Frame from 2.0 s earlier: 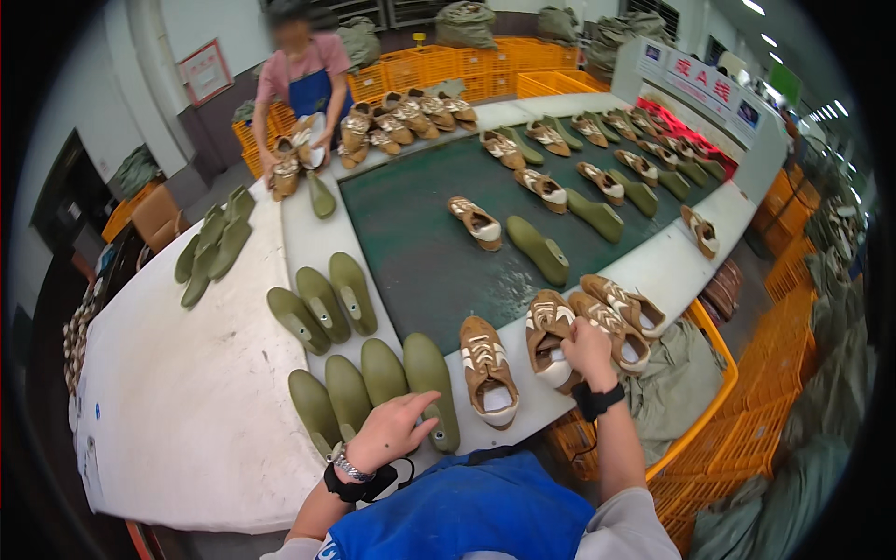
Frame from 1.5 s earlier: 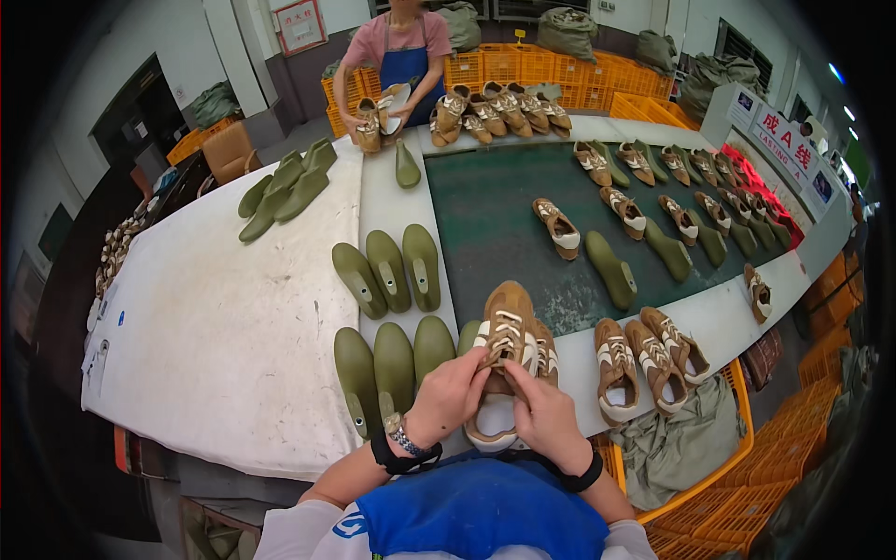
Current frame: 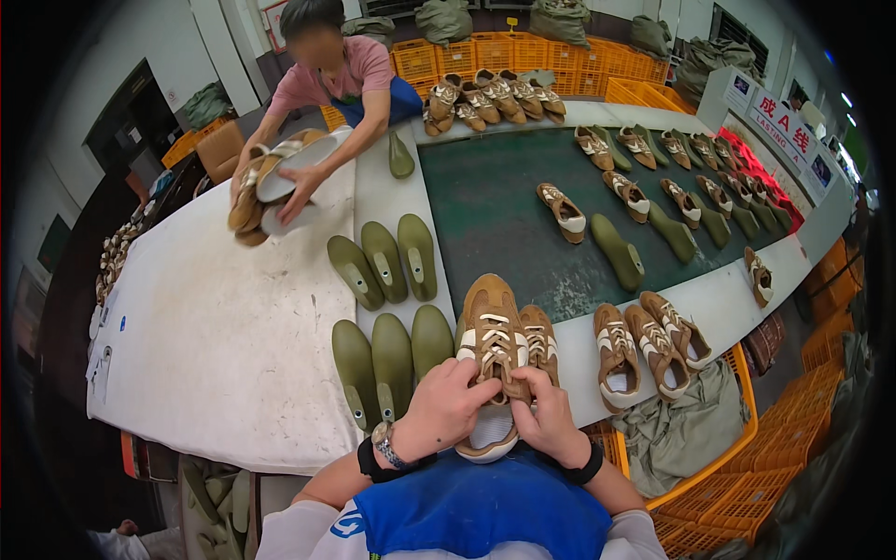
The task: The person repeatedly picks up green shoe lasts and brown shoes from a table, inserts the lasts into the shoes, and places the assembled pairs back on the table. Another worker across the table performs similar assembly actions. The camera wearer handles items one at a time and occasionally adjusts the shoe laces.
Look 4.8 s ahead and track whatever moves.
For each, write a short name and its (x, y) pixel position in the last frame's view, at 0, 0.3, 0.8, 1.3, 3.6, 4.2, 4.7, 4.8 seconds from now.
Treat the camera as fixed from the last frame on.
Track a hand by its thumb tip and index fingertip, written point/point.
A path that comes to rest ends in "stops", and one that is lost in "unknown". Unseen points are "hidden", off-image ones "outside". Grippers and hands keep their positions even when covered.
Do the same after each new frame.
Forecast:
brown sneaker with white stripes: (490, 364) (485, 372) (500, 350) (488, 369) (575, 336) stops
brown sneaker with white stripes: hidden hidden (327, 274) (327, 274) (327, 274) (329, 312) (419, 377) (430, 368)
left hand: (476, 398)/(494, 388) (461, 420)/(469, 418) (492, 407)/(495, 377) (497, 406)/(492, 401) (317, 272)/(288, 242) (310, 332)/(309, 321) (396, 363)/(398, 348) (403, 360)/(410, 333)
right hand: (517, 396)/(514, 374) (536, 388)/(540, 372) (528, 383)/(531, 359) (517, 379)/(527, 352) (526, 380)/(526, 368) (508, 372)/(504, 361) (442, 387)/(428, 340) (453, 380)/(441, 331)

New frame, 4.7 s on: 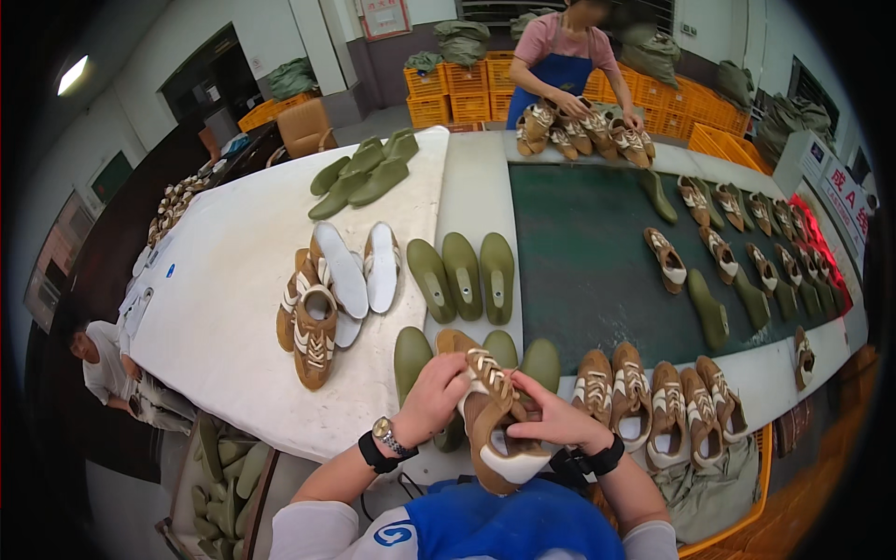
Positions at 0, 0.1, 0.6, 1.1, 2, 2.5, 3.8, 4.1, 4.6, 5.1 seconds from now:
brown sneaker with white stripes: (487, 409) (500, 403) (536, 377) (516, 404) (421, 437) (503, 428) (588, 280) (600, 276) stops
left hand: (466, 390)/(473, 375) (473, 388)/(490, 363) (518, 399)/(518, 363) (514, 421)/(515, 398) (447, 450)/(439, 432) (495, 458)/(507, 456) (451, 426)/(448, 403) (449, 418)/(445, 395) (449, 413)/(447, 391) (459, 417)/(453, 396)
right hand: (508, 424)/(503, 372) (519, 418)/(519, 365) (541, 410)/(559, 370) (527, 421)/(529, 406) (465, 449)/(465, 437) (524, 460)/(526, 430) (593, 323)/(585, 302) (663, 385)/(660, 377) (640, 453)/(642, 438) (496, 309)/(498, 279)

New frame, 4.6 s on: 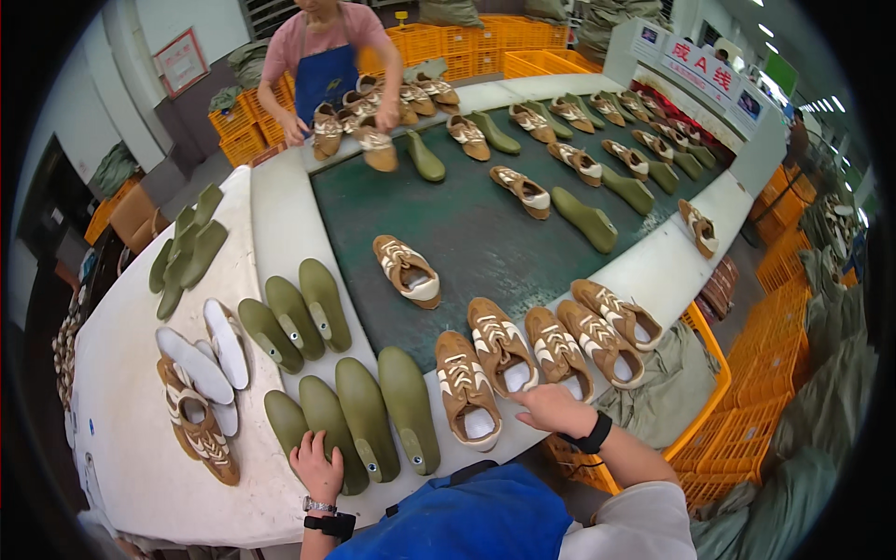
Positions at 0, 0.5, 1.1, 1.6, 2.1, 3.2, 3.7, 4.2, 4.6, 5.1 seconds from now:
brown sneaker with white stripes: (501, 346) (501, 346) (501, 346) (501, 346) (501, 346) (501, 346) (501, 346) (490, 362) (501, 370) (501, 370)
brown sneaker with white stripes: (406, 270) (406, 270) (406, 270) (415, 270) (447, 226) (465, 222) stops
green shoe last: (323, 304) (320, 292) (435, 218) (488, 223) stops
green shoe last: (294, 316) (294, 316) (294, 316) (294, 316) (294, 316) (408, 275) (426, 274) stops
left hand: (335, 450)/(322, 433) (343, 450)/(328, 436) (338, 456)/(325, 440) (334, 458)/(320, 442) (338, 456)/(324, 440) (339, 448)/(325, 434) (333, 447)/(320, 432) (330, 441)/(319, 427) (327, 439)/(306, 421) (218, 461)/(174, 455)
right hand: (518, 415)/(514, 400) (326, 341)/(317, 313) (448, 233)/(448, 227) (450, 284)/(452, 281) (464, 251)/(463, 242) (424, 299)/(419, 291) (481, 360)/(476, 352) (503, 417)/(506, 408) (478, 428)/(471, 414) (473, 444)/(468, 433)

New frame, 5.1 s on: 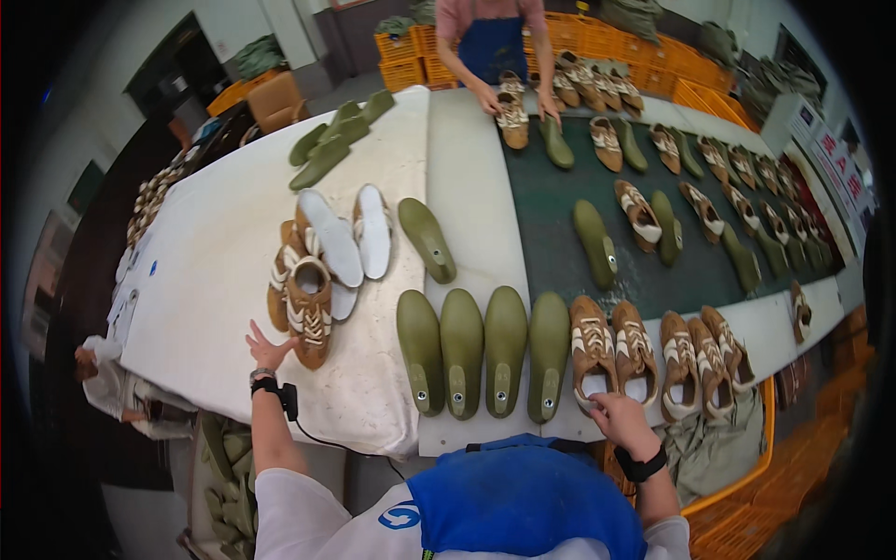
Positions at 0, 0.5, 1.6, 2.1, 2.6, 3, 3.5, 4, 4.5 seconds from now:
brown sneaker with white stripes: (592, 351) (592, 351) (592, 351) (592, 351) (595, 355) (591, 319) (564, 334) (591, 243) (598, 206)
brown sneaker with white stripes: (309, 311) (311, 303) (369, 222) stops
left hand: (297, 342)/(247, 320) (303, 314)/(288, 302) (377, 249)/(350, 244) (465, 392)/(463, 354) (448, 372)/(436, 351) (537, 377)/(527, 332) (552, 356)/(544, 329) (463, 389)/(447, 360) (456, 394)/(441, 366)
right hand: (592, 413)/(591, 401) (594, 437)/(595, 427) (580, 441)/(581, 431) (525, 414)/(533, 380) (580, 410)/(590, 388) (571, 414)/(579, 403) (564, 415)/(571, 394) (595, 258)/(593, 245) (616, 332)/(613, 326)

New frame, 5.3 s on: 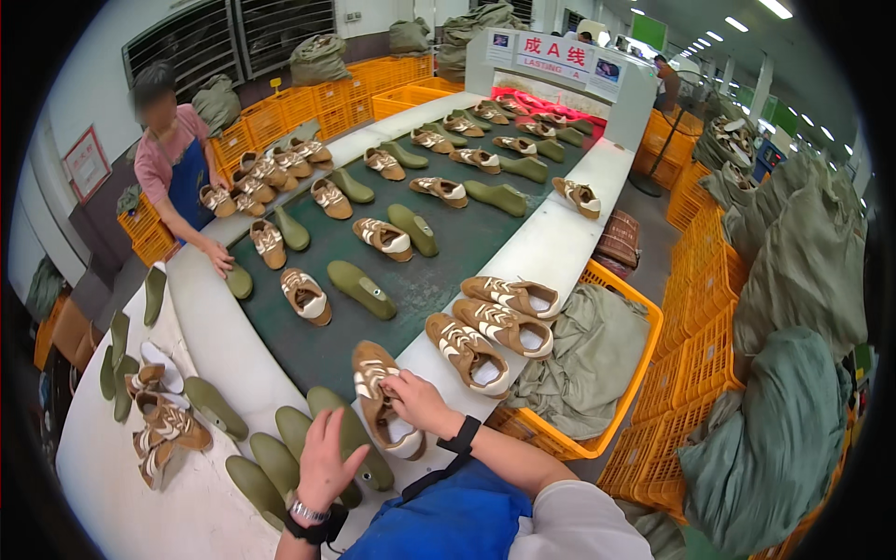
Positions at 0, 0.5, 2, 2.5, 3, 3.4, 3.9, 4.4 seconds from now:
brown sneaker with white stripes: (385, 399) (337, 410) (268, 456) (263, 450) (261, 444) (271, 419) (266, 330) (272, 320)
green shoe last: (350, 435) (350, 435) (316, 389) (306, 359) (302, 353) stops
left hand: (358, 449)/(338, 417) (319, 426)/(313, 415) (287, 483)/(272, 469) (284, 484)/(271, 469) (282, 475)/(267, 462) (297, 455)/(275, 440) (294, 508)/(273, 502) (289, 510)/(264, 503)
right hand: (396, 399)/(385, 384) (364, 426)/(357, 392) (338, 407)/(327, 388) (327, 382)/(312, 358) (318, 402)/(300, 383) (312, 461)/(299, 445) (280, 351)/(281, 342) (321, 378)/(310, 371)

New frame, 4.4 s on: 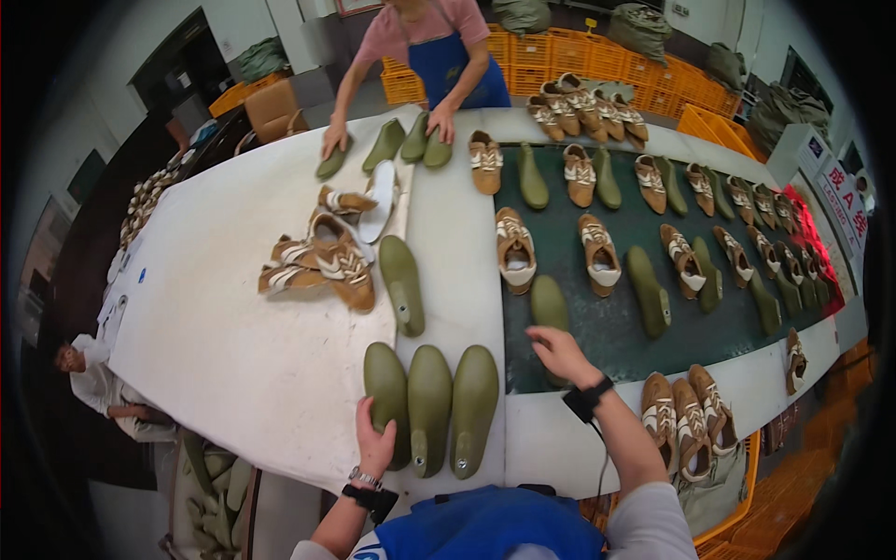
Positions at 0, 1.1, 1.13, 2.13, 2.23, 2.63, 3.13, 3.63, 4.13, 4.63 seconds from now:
brown sneaker with white stripes: (690, 427) (688, 424) (686, 424) (606, 445) (604, 445) (620, 469) stops
brown sneaker with white stripes: (342, 262) (342, 262) (342, 262) (343, 252) (338, 253) (486, 481) (566, 430) (568, 455) (571, 471) (574, 480)
left hand: (391, 424)/(373, 401) (382, 406)/(367, 381) (382, 406)/(368, 381) (353, 278)/(353, 283) (338, 279)/(339, 279) (436, 442)/(450, 411) (531, 458)/(520, 375) (517, 437)/(523, 424) (517, 457)/(525, 448) (509, 456)/(535, 442)
right hand: (537, 346)/(531, 331) (675, 433)/(688, 420) (672, 438)/(684, 425) (612, 487)/(618, 472) (605, 477)/(612, 461) (502, 484)/(508, 441) (575, 421)/(574, 409) (574, 438)/(603, 416) (531, 475)/(536, 461) (538, 487)/(540, 484)

